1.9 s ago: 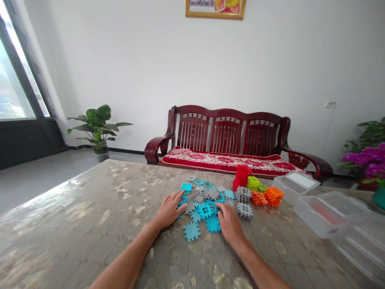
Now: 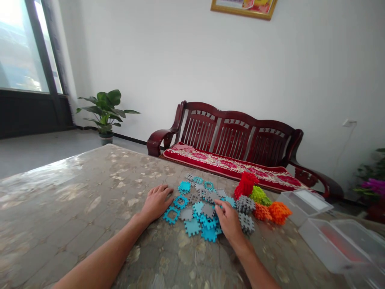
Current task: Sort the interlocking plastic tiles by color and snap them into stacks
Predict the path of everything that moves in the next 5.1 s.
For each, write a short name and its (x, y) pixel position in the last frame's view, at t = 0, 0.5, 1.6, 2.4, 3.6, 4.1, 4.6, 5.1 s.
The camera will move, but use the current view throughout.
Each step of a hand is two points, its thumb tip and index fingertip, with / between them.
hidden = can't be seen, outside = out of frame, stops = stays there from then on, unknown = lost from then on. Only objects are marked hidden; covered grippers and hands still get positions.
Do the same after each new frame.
gray square tile: (208, 210) (208, 209) (245, 200) (247, 199) hidden hidden hidden hidden
gray perforated tile: (210, 196) (210, 196) (210, 196) (213, 196) (247, 196) (247, 198) (247, 198) hidden
gray interlocking tile: hidden hidden hidden hidden (208, 195) (208, 195) (209, 195) (236, 189)
left hand: (172, 197)/(173, 191) (172, 197)/(173, 191) (170, 197)/(173, 190) (171, 197)/(173, 191) (169, 196)/(172, 190) (165, 194)/(166, 186) stops
right hand: (217, 206)/(213, 201) (210, 216)/(210, 201) (252, 208)/(252, 195) (222, 202)/(221, 194) (252, 199)/(257, 192) (224, 198)/(222, 189) (210, 202)/(209, 188) (234, 195)/(234, 183)

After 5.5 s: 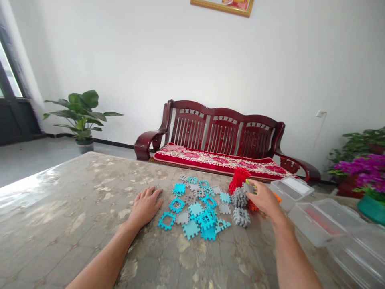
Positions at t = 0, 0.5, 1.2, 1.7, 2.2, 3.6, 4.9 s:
gray interlocking tile: (247, 187) (239, 192) (242, 193) (242, 193) (242, 193) hidden hidden
gray interlocking tile: hidden (191, 198) (191, 198) (187, 195) (189, 191) (242, 191) (240, 192)
right hand: (248, 192)/(246, 179) (235, 190)/(230, 181) (195, 203)/(191, 195) (189, 206)/(188, 200) (191, 198)/(187, 186) (243, 200)/(247, 183) (227, 210)/(220, 198)

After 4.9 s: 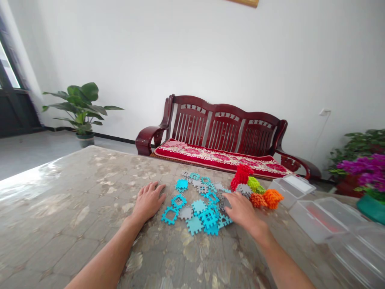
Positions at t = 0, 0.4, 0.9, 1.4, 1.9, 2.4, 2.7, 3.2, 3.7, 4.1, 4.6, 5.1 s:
gray square tile: (223, 202) (224, 199) (208, 208) (208, 208) (247, 185) (243, 189) (241, 188) (245, 188) hidden hidden hidden hidden
gray interlocking tile: hidden hidden hidden hidden (222, 195) (222, 195) (222, 195) (219, 193) (239, 179) (246, 184) stops
right hand: (229, 206)/(222, 195) (225, 206)/(220, 190) (215, 220)/(208, 202) (216, 215)/(210, 195) (252, 190)/(251, 176) (249, 192)/(247, 178) (239, 191)/(234, 181) (221, 198)/(213, 190) (238, 183)/(237, 172) (252, 186)/(252, 179) (249, 191)/(250, 182) (216, 192)/(212, 186)

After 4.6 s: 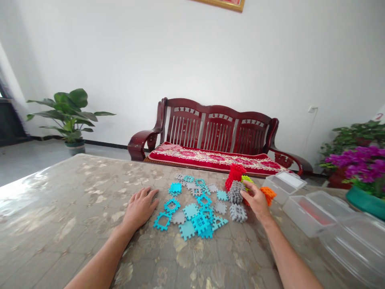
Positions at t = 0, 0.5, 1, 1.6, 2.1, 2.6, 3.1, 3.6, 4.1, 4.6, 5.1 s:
gray perforated tile: (196, 191) (196, 191) (195, 191) (234, 200) (237, 210) (237, 210) (245, 189) (239, 187) stops
solid gray square tile: (221, 207) (221, 207) (221, 207) (221, 207) (221, 207) (221, 207) (221, 207) (221, 207) (226, 204) (232, 200) (237, 210)
right hand: (242, 190)/(243, 182) (210, 194)/(205, 188) (197, 196)/(194, 185) (234, 207)/(234, 190) (241, 216)/(240, 197) (239, 216)/(238, 201) (245, 196)/(250, 182) (238, 191)/(236, 182) (220, 209)/(210, 200) (235, 204)/(233, 196) (245, 215)/(245, 206)

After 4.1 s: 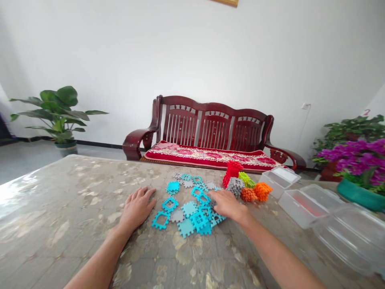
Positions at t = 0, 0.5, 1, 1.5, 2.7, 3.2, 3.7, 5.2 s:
solid gray square tile: (224, 200) (230, 197) (235, 205) stops
gray perforated tile: (177, 176) (177, 176) (177, 176) (177, 176) (178, 177) (179, 182) (180, 179) (202, 193)
right hand: (218, 206)/(208, 197) (233, 200)/(231, 192) (243, 210)/(243, 202) (239, 215)/(236, 197) (183, 183)/(178, 173) (178, 190)/(176, 177) (180, 178)/(176, 171) (205, 199)/(200, 189)

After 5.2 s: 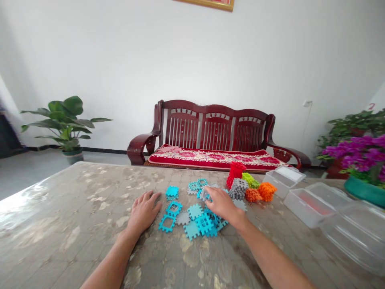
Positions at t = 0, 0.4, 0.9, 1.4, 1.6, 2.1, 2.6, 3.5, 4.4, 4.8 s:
gray perforated tile: (206, 195) (238, 199) (238, 201) (241, 204) (241, 204) hidden hidden hidden hidden hidden
gray perforated tile: hidden (207, 189) (207, 189) (205, 188) (206, 189) (237, 199) (239, 204) hidden hidden hidden
solid gray square tile: hidden (215, 188) (215, 188) (215, 188) (215, 188) (215, 188) (215, 188) hidden (241, 199) (238, 204)
right hand: (209, 201)/(204, 191) (245, 207)/(237, 193) (240, 205)/(231, 195) (205, 192)/(207, 185) (207, 192)/(207, 186) (236, 203)/(237, 194) (238, 207)/(242, 197) (216, 190)/(206, 185) (244, 207)/(246, 202) (244, 207)/(245, 203)

